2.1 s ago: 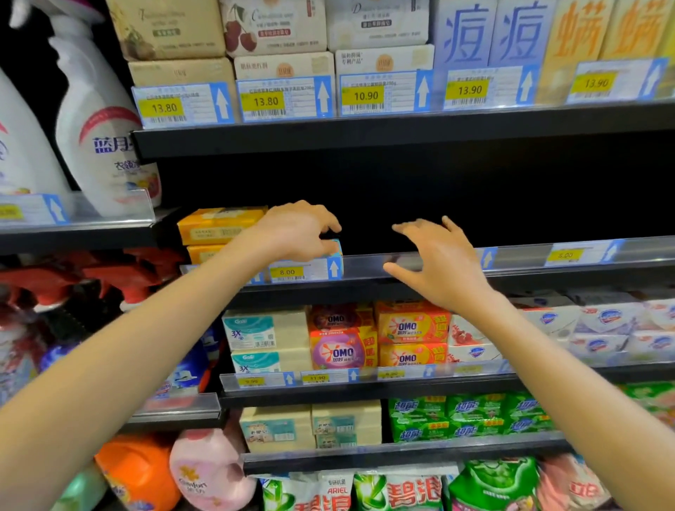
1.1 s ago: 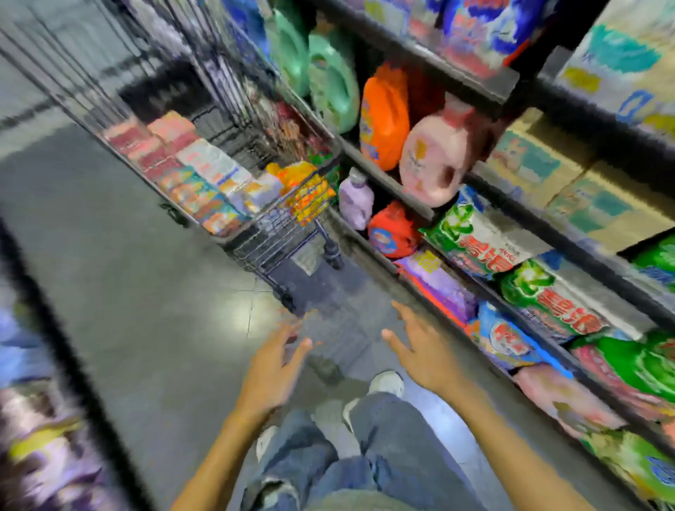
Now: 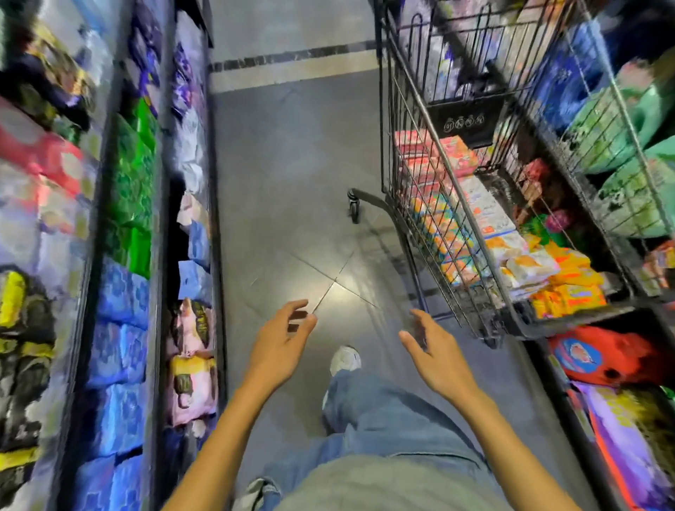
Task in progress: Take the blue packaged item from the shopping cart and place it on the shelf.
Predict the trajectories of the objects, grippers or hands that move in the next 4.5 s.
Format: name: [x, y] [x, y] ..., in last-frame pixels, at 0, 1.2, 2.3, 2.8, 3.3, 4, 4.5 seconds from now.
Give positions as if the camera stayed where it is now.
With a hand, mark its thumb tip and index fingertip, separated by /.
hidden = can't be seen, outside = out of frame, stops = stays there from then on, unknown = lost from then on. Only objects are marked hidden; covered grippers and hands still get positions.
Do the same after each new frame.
blue and orange Goat Soap box: hidden [471, 152] [441, 230] [442, 234] [443, 230] [477, 181] [505, 177]
blue and orange Goat Soap box: [460, 271] [460, 271] [453, 278] [459, 282] [467, 281] [519, 257] [528, 242]
left hand: [311, 315]/[310, 303] [483, 138]/[488, 143] [449, 233]/[440, 218] [452, 236]/[441, 224] [454, 233]/[443, 224] [481, 184]/[475, 175] [508, 175]/[521, 177]
right hand: [401, 332]/[408, 309] [497, 213]/[504, 216] [464, 265]/[465, 277] [464, 266]/[467, 280] [473, 268]/[474, 276] [531, 245]/[527, 254] [537, 243]/[538, 243]

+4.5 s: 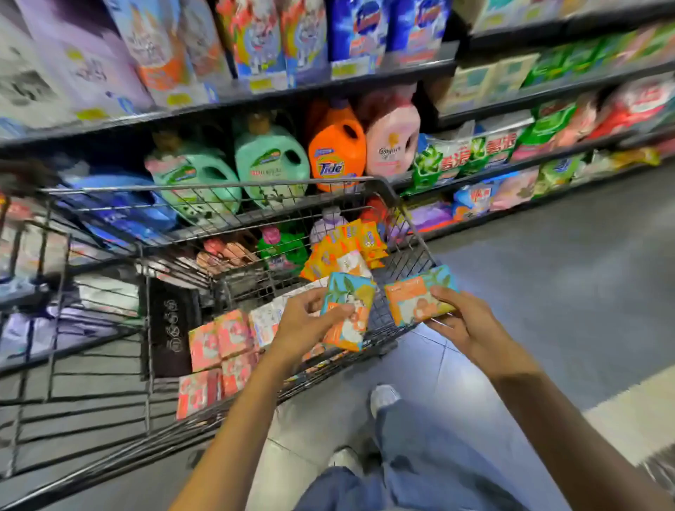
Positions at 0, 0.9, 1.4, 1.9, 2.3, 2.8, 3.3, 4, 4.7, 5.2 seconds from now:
blue and orange Goat Soap box: [348, 311] [578, 275] [580, 146] outside outside outside outside outside hidden hidden
blue and orange Goat Soap box: [420, 296] outside [640, 156] outside outside outside outside outside outside hidden
left hand: [349, 309]/[348, 296] [585, 272]/[582, 270] [585, 141]/[579, 140] outside outside outside outside outside outside [610, 98]/[578, 103]
right hand: [428, 291]/[429, 291] outside [656, 145]/[644, 150] outside outside outside outside outside outside [625, 90]/[585, 94]

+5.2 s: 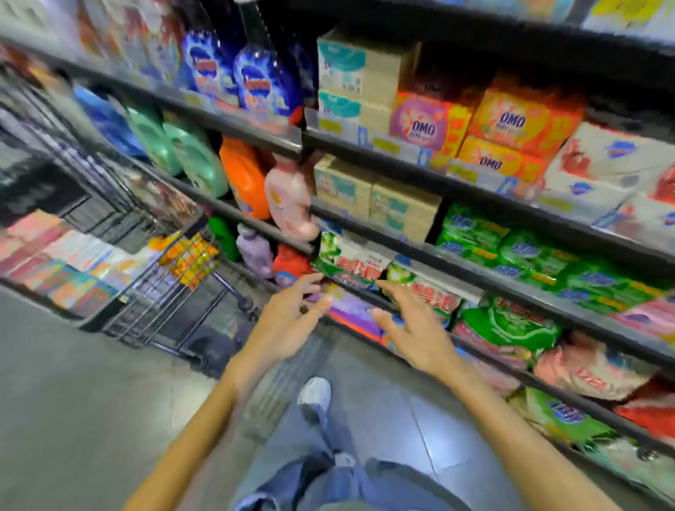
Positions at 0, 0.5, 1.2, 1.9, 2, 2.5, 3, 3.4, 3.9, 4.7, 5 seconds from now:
blue and orange Goat Soap box: hidden hidden hidden hidden hidden hidden outside [43, 267] [81, 292] [74, 297] [78, 301]
blue and orange Goat Soap box: hidden hidden hidden hidden hidden hidden [90, 299] [90, 299] [105, 309] [108, 316] [107, 316]
left hand: [335, 299]/[326, 278] outside outside outside outside outside outside [53, 267]/[33, 271] [82, 295]/[85, 288] [73, 297]/[83, 294] [75, 300]/[88, 297]
right hand: [371, 310]/[375, 283] [245, 441]/[241, 408] outside outside outside outside outside [81, 284]/[77, 291] [104, 297]/[117, 303] [103, 309]/[126, 315] [102, 307]/[127, 314]

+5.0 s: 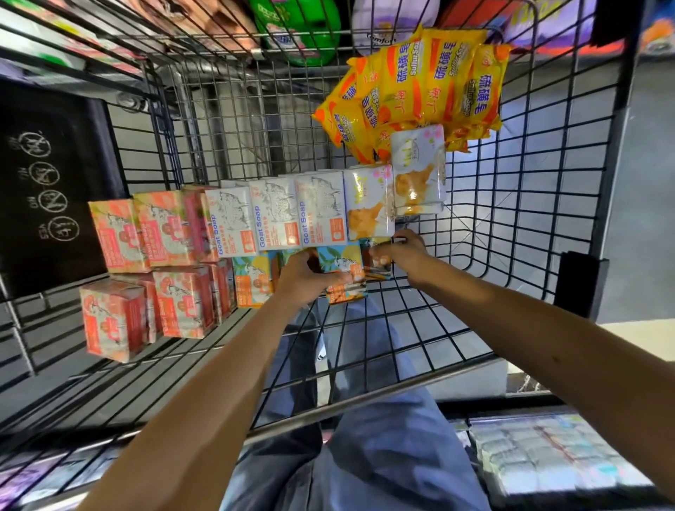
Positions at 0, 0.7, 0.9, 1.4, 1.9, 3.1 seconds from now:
blue and orange Goat Soap box: [342, 272] [339, 281] [332, 289] [306, 471] outside outside
blue and orange Goat Soap box: [377, 258] [421, 261] [445, 260] outside outside outside
left hand: [352, 275]/[334, 258] [345, 285]/[338, 275] [341, 292]/[334, 280] [317, 432]/[308, 429] outside outside
right hand: [368, 255]/[386, 237] [412, 268]/[422, 245] [446, 264]/[451, 243] [566, 503]/[590, 510] outside outside

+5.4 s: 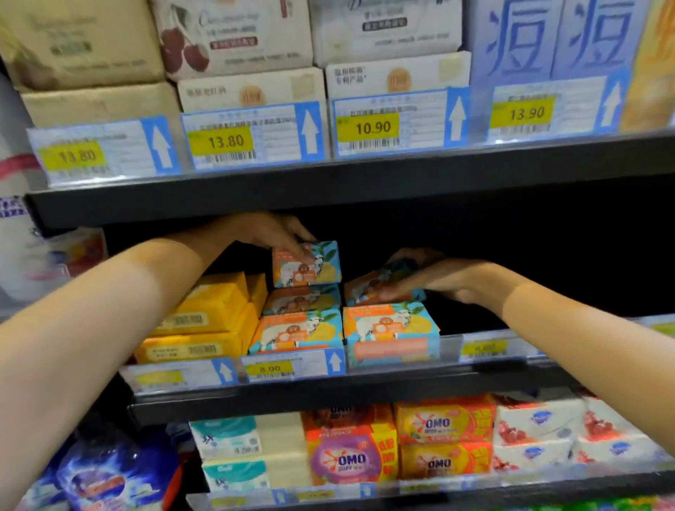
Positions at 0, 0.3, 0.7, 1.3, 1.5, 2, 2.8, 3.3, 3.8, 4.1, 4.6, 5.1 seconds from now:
left hand: [303, 256]/[303, 247] [303, 274]/[312, 272] [312, 276]/[316, 274] [318, 262]/[315, 261] [332, 261]/[324, 264] [382, 442]/[334, 363] unknown
right hand: [379, 298]/[379, 271] [378, 301]/[378, 282] [377, 293]/[375, 280] [369, 281]/[373, 262] [369, 265]/[369, 237] [444, 418]/[423, 353] unknown

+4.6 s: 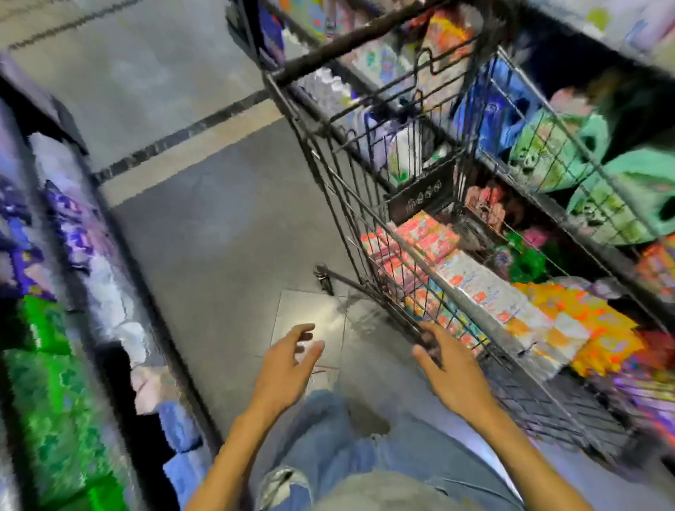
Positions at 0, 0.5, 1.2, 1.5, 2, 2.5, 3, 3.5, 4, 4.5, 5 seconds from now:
blue and orange Goat Soap box: hidden [430, 295] [430, 295] [431, 298] [435, 304] [457, 295] [487, 254] [496, 355] outside outside outside
blue and orange Goat Soap box: hidden [476, 335] [476, 335] [469, 342] [473, 341] [504, 337] [567, 306] [490, 486] outside outside outside
left hand: [319, 339]/[317, 325] [446, 225]/[449, 225] [441, 304]/[435, 299] [437, 309]/[421, 302] [444, 320]/[421, 302] [456, 307]/[443, 283] [482, 258]/[490, 248] [485, 360]/[505, 359] outside outside outside
right hand: [410, 346]/[416, 325] [509, 335]/[520, 329] [483, 338]/[493, 347] [466, 341]/[467, 342] [469, 328]/[469, 341] [501, 333]/[499, 337] [552, 305]/[555, 305] [494, 497]/[483, 492] unknown

